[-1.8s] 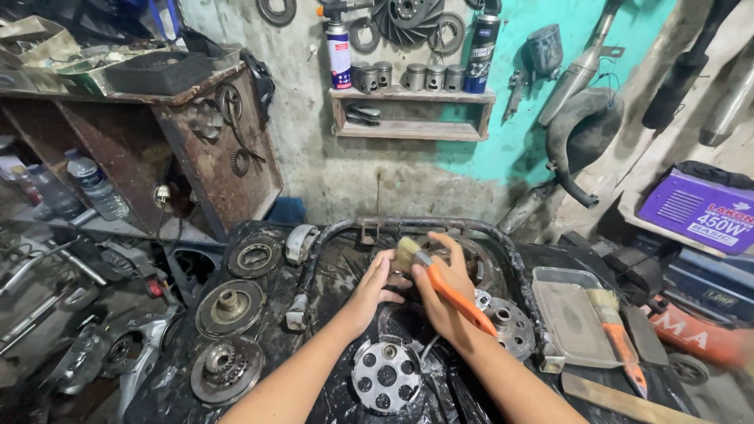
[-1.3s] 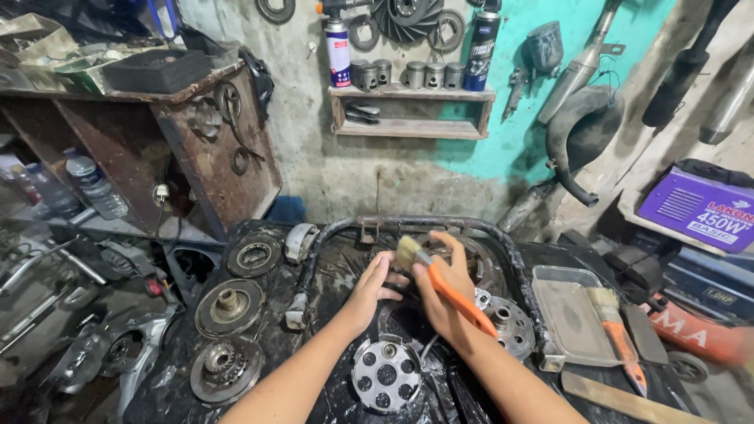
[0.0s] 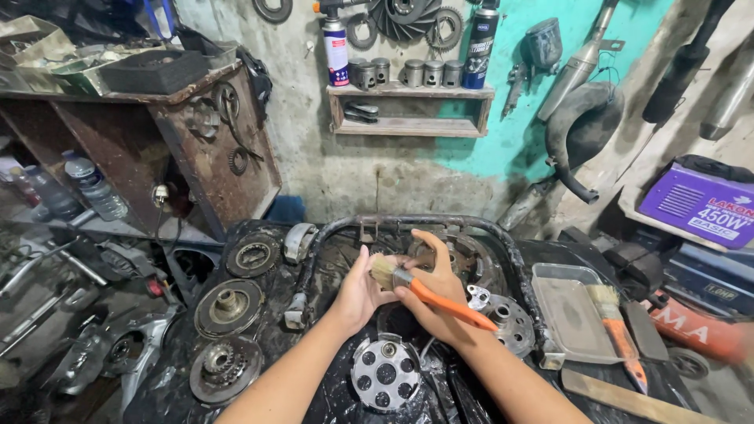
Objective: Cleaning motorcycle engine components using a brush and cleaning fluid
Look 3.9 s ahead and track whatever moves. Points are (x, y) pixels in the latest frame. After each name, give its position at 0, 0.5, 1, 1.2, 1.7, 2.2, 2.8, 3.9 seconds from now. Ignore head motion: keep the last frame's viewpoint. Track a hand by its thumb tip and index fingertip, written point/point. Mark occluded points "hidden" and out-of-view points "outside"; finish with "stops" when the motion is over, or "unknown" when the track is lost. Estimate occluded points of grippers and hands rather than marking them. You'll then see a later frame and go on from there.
orange-handled paintbrush: (431, 297) (432, 296) (442, 294) (451, 286) (467, 277) (464, 279) stops
small metal spring: hidden hidden (386, 279) (391, 279) (381, 301) (383, 331) stops
left hand: (365, 245)/(397, 259) (365, 247)/(404, 260) (382, 258)/(391, 259) (394, 264)/(391, 272) (404, 328)/(403, 301) (389, 363)/(409, 335) (382, 365)/(412, 337) (394, 357)/(411, 326)
right hand: (400, 287)/(413, 289) (398, 285)/(410, 290) (411, 275)/(416, 284) (424, 265)/(429, 279) (445, 254)/(436, 257) (440, 258)/(432, 265) stops

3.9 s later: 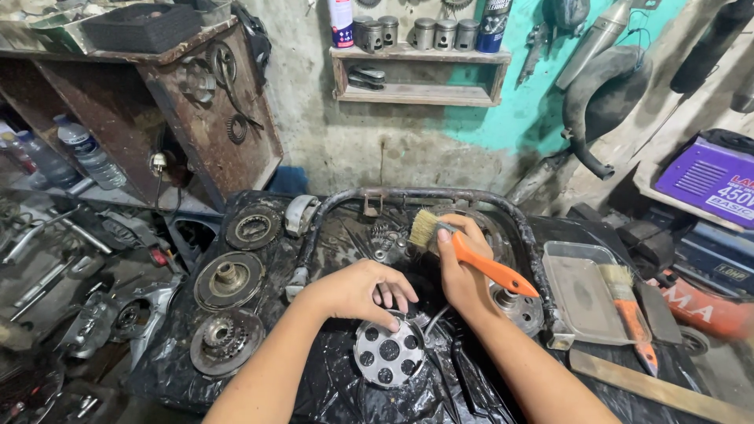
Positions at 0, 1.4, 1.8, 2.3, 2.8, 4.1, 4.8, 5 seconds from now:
orange-handled paintbrush: (469, 256) (467, 256) (465, 256) (465, 257) (470, 257) (444, 263) (460, 257) (510, 230)
left hand: (398, 332)/(415, 301) (408, 324)/(406, 311) (395, 339)/(409, 322) (397, 347)/(406, 327) (388, 260)/(390, 250) (399, 267)/(403, 236) (397, 246)/(397, 234) (398, 253)/(400, 241)
right hand: (442, 232)/(434, 242) (439, 233)/(433, 247) (437, 235)/(432, 247) (435, 237)/(431, 247) (444, 232)/(439, 249) (410, 249)/(422, 265) (432, 236)/(435, 249) (479, 214)/(484, 221)

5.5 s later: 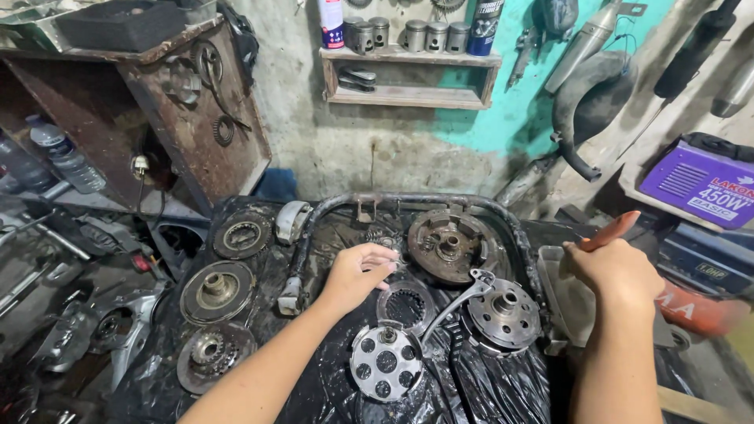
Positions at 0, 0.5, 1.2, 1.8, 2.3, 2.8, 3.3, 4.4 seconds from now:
orange-handled paintbrush: (595, 241) (590, 244) (473, 268) (454, 270) (451, 276) (451, 271) (459, 280) (453, 269)
left hand: (394, 267)/(397, 260) (399, 273)/(400, 252) (404, 279)/(400, 259) (402, 278)/(396, 260) (401, 276)/(397, 257) (402, 278)/(399, 259) (392, 256)/(395, 255) (399, 270)/(402, 254)
right hand: (568, 244)/(597, 260) (566, 253)/(588, 266) (442, 252)/(446, 265) (423, 255)/(433, 269) (413, 264)/(419, 273) (418, 257)/(428, 269) (425, 262)/(442, 281) (424, 253)/(433, 271)

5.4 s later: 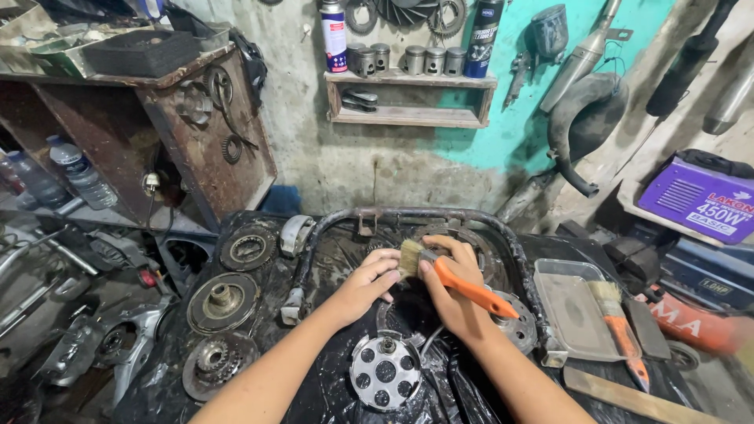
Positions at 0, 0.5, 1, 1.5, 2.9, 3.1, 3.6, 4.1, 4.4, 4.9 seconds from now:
left hand: (398, 272)/(405, 273) (396, 271)/(403, 273) (399, 275)/(402, 273) (404, 281)/(407, 269) (396, 270)/(399, 256) stops
right hand: (422, 263)/(431, 280) (426, 262)/(433, 280) (414, 268)/(429, 284) (418, 267)/(427, 284) (413, 277)/(431, 298) (420, 273)/(433, 294) (417, 280)/(430, 299) (419, 274)/(436, 299) (431, 265)/(437, 290) (422, 269)/(433, 295)

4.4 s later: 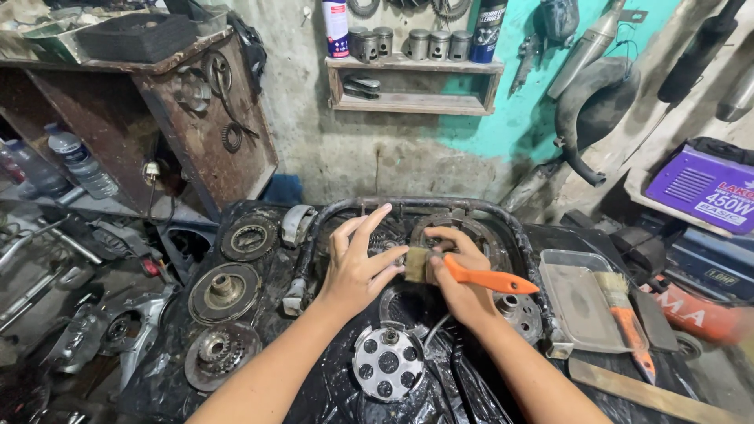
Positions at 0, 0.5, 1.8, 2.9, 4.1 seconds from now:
orange-handled paintbrush: (467, 274) (459, 278) (470, 272) (456, 283) (442, 285)
small silver nut: (399, 261) hidden (400, 269) (395, 257) (381, 280)
left hand: (403, 262)/(406, 249) (400, 262)/(404, 251) (407, 274)/(405, 260) (393, 263)/(404, 269) (392, 250)/(418, 263)
right hand: (435, 256)/(441, 282) (426, 260)/(436, 286) (445, 246)/(447, 272) (425, 257)/(443, 280) (413, 266)/(425, 286)

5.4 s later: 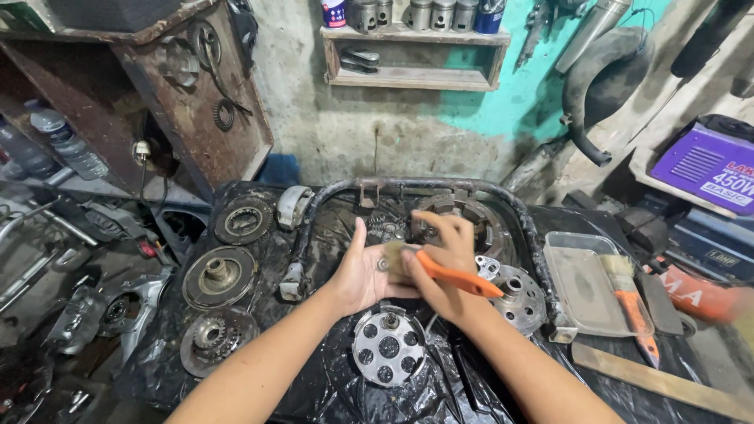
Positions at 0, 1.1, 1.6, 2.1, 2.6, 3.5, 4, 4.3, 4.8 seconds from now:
left hand: (356, 217)/(421, 249) (352, 218)/(417, 245) (351, 216)/(419, 243) (353, 218)/(414, 246) (357, 219)/(413, 250) (368, 220)/(418, 248) (373, 222)/(412, 242) stops
right hand: (403, 254)/(420, 271) (413, 252)/(432, 269) (411, 252)/(428, 271) (405, 258)/(424, 274) (404, 258)/(417, 271) (400, 259)/(423, 271) (408, 251)/(426, 273) (421, 242)/(431, 265) (411, 249)/(429, 268)

